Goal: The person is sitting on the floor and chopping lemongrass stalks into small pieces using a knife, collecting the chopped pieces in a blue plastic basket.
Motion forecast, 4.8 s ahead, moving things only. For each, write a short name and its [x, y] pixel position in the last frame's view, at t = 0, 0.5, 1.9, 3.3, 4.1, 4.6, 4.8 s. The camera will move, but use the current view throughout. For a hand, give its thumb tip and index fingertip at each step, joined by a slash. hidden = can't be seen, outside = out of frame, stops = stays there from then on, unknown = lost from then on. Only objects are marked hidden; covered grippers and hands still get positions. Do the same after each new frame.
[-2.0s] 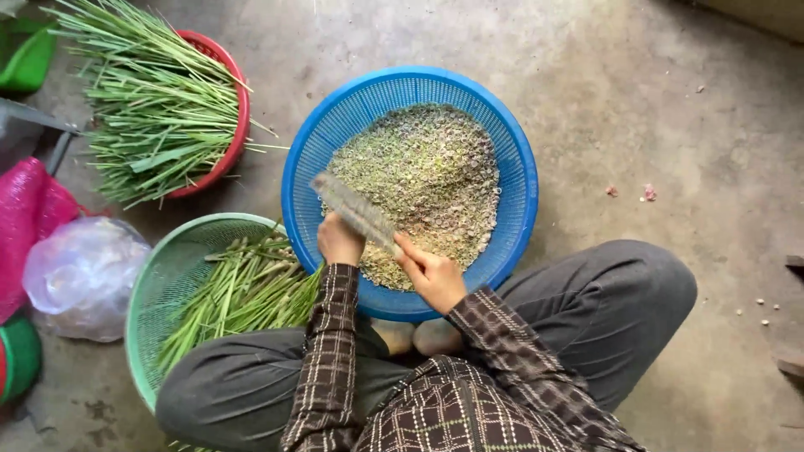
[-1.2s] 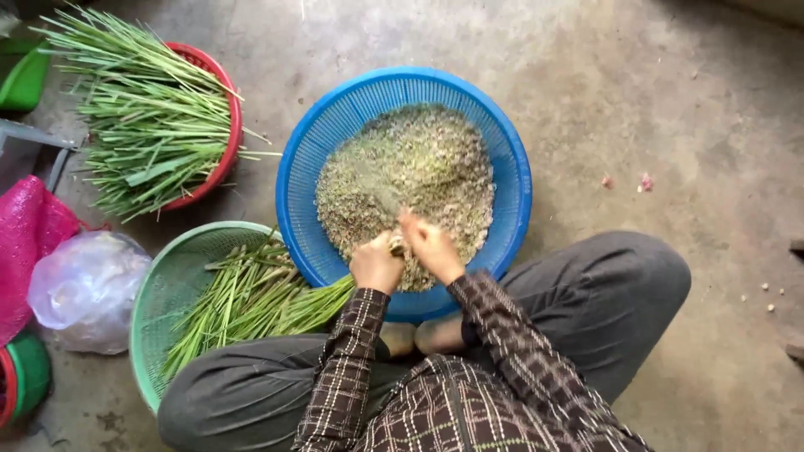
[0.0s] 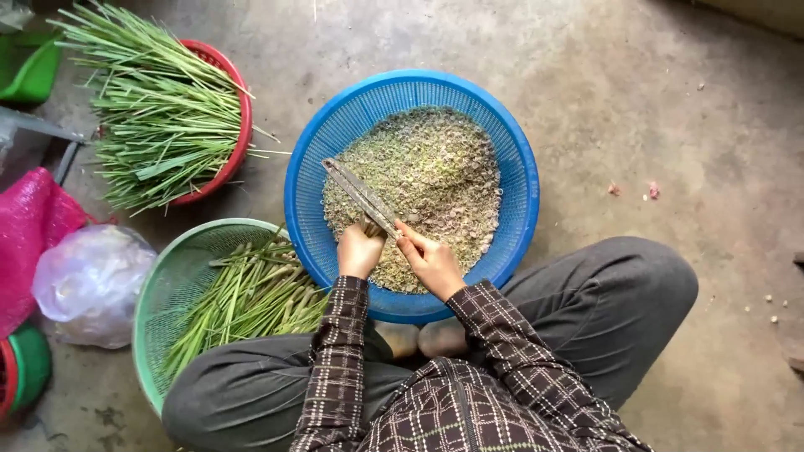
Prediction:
long knife: [367, 201] [370, 206] [404, 204] [369, 220] [377, 216] [401, 209] [366, 213]
bunch of lemongrass stalks: [327, 289] [330, 297] [308, 275] [321, 290] [319, 295] [321, 295] [310, 283]
left hand: [383, 240]/[380, 236] [387, 246]/[384, 242] [361, 223]/[361, 222] [368, 229]/[368, 225] [367, 229]/[365, 228] [369, 227]/[369, 223] [357, 223]/[355, 221]
right hand: [399, 241]/[397, 223] [402, 242]/[397, 230] [431, 249]/[420, 244] [405, 264]/[420, 271] [408, 260]/[410, 263] [424, 252]/[425, 249] [408, 260]/[408, 259]

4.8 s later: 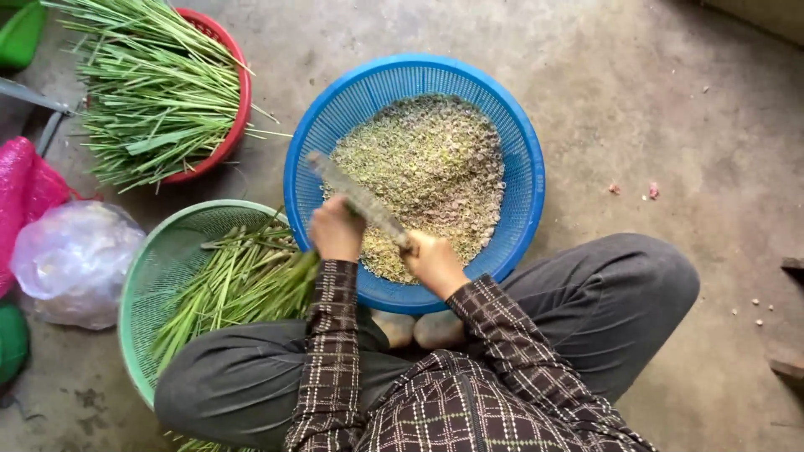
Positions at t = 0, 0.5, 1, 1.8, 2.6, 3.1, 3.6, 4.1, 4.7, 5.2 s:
long knife: [363, 202] [365, 209] [385, 191] [369, 207] [381, 190] [392, 190] [376, 191] [360, 208] [370, 190] [387, 192]
bunch of lemongrass stalks: [303, 271] [310, 276] [331, 286] [295, 257] [319, 273] [331, 275] [323, 286] [304, 275] [328, 285] [308, 279]
left hand: [352, 212]/[351, 209] [357, 216]/[354, 217] [393, 248]/[398, 232] [347, 211]/[346, 213] [381, 235]/[382, 229] [403, 252]/[409, 242] [382, 225]/[379, 217] [348, 208]/[347, 208] [384, 233]/[383, 231] [354, 208]/[352, 202]
right hand: [404, 251]/[404, 249] [409, 255]/[417, 256] [417, 240]/[417, 240] [414, 249]/[419, 255] [414, 238]/[418, 240] [419, 236]/[418, 238] [411, 236]/[411, 236] [405, 249]/[407, 252] [405, 238]/[410, 238] [415, 236]/[420, 242]

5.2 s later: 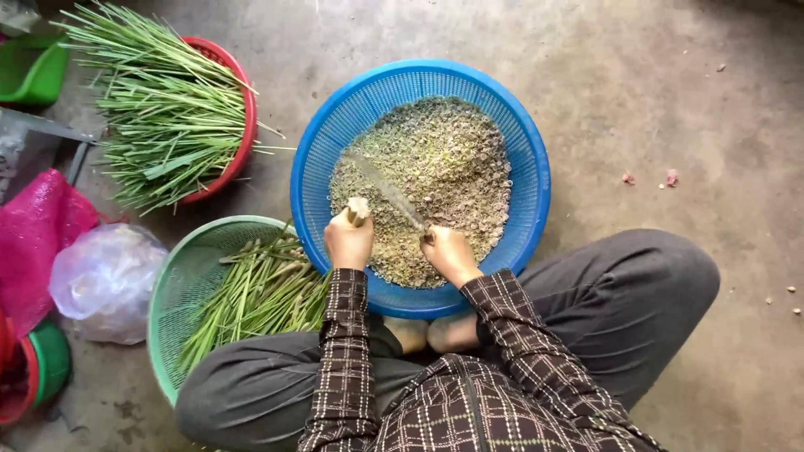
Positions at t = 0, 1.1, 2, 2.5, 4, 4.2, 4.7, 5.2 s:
long knife: [396, 198] [382, 203] [399, 201] [418, 167] [362, 223] [384, 206] [384, 202] [369, 209]
bunch of lemongrass stalks: [322, 289] [342, 293] [357, 295] [325, 267] [316, 296] [336, 299] [336, 304] [333, 293]
left hand: [363, 216]/[361, 210] [400, 249]/[397, 244] [424, 251]/[414, 245] [386, 235]/[386, 222] [363, 231]/[362, 230] [394, 239]/[393, 236] [405, 256]/[403, 253] [389, 236]/[385, 241]
right hand: [425, 241]/[431, 247] [414, 244]/[417, 253] [422, 245]/[426, 248] [397, 221]/[402, 230] [408, 257]/[414, 263] [419, 246]/[425, 251] [410, 242]/[416, 249] [414, 246]/[417, 250]

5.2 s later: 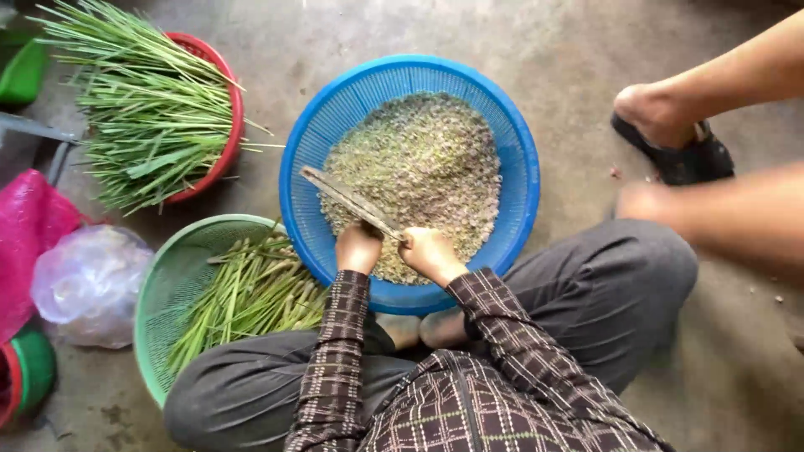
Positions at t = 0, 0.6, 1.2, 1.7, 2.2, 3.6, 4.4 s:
long knife: [359, 207] [356, 211] [363, 212] [396, 172] [396, 175] [395, 198] [371, 215]
bunch of lemongrass stalks: [324, 293] [317, 294] [320, 293] [325, 289] [335, 289] [318, 288] [295, 268]
left hand: [380, 233]/[376, 239] [369, 235]/[368, 238] [385, 248]/[386, 238] [395, 240]/[392, 224] [394, 246]/[385, 234] [363, 223]/[366, 221] [358, 236]/[357, 228]
right hand: [405, 243]/[408, 248] [398, 245]/[409, 249] [406, 249]/[415, 252] [385, 224]/[392, 226] [377, 232]/[390, 218] [416, 242]/[426, 244] [412, 253]/[430, 254]

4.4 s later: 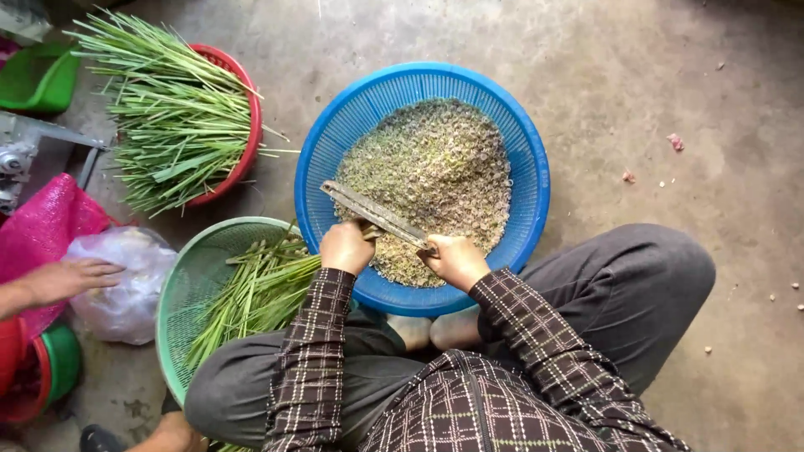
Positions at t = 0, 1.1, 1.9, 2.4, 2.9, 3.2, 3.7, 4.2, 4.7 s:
long knife: [381, 218] [391, 201] [374, 219] [421, 194] [396, 197] [388, 214] [418, 192] [399, 210] [388, 214]
bunch of lemongrass stalks: [305, 270] [337, 297] [321, 289] [343, 297] [339, 284] [341, 285] [356, 299] [348, 286] [334, 293]
left hand: [368, 238]/[366, 231] [394, 238]/[395, 235] [370, 232]/[359, 234] [401, 227]/[402, 226] [380, 215]/[383, 211] [378, 216]/[381, 215] [435, 251]/[427, 244] [397, 226]/[392, 222] [380, 233]/[380, 228]
right hand: [420, 255]/[438, 257] [428, 243]/[432, 244] [420, 257]/[419, 256] [426, 239]/[442, 242] [426, 242]/[435, 249] [411, 270]/[430, 253] [443, 242]/[445, 232] [422, 257]/[439, 260] [421, 262]/[426, 260]

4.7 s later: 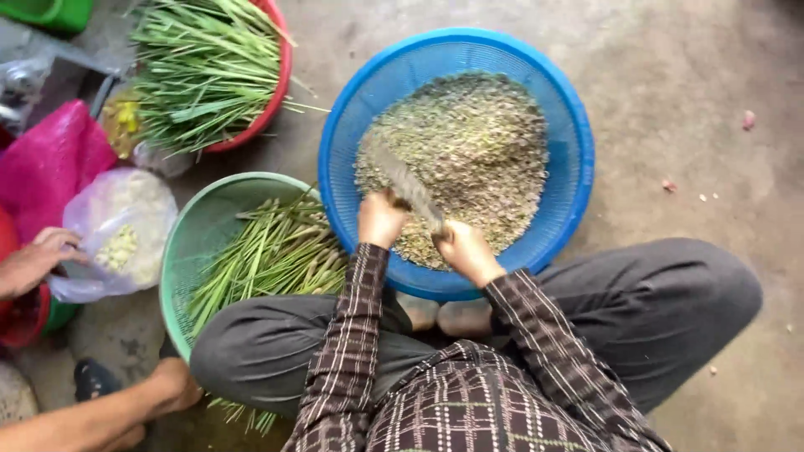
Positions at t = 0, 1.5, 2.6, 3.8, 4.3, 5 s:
long knife: [412, 191] [406, 178] [435, 179] [452, 171] [405, 186] [397, 181]
bunch of lemongrass stalks: [347, 264] [347, 274] [367, 272] [325, 246] [335, 258] [339, 258]
left hand: [402, 209]/[402, 204] [418, 225]/[414, 222] [439, 233]/[437, 223] [392, 203]/[388, 197] [409, 215]/[402, 214] [406, 216]/[402, 214]
right hand: [439, 244]/[444, 243] [441, 232]/[439, 231] [449, 228]/[454, 227] [436, 215]/[455, 231] [425, 238]/[439, 240] [424, 232]/[434, 236]

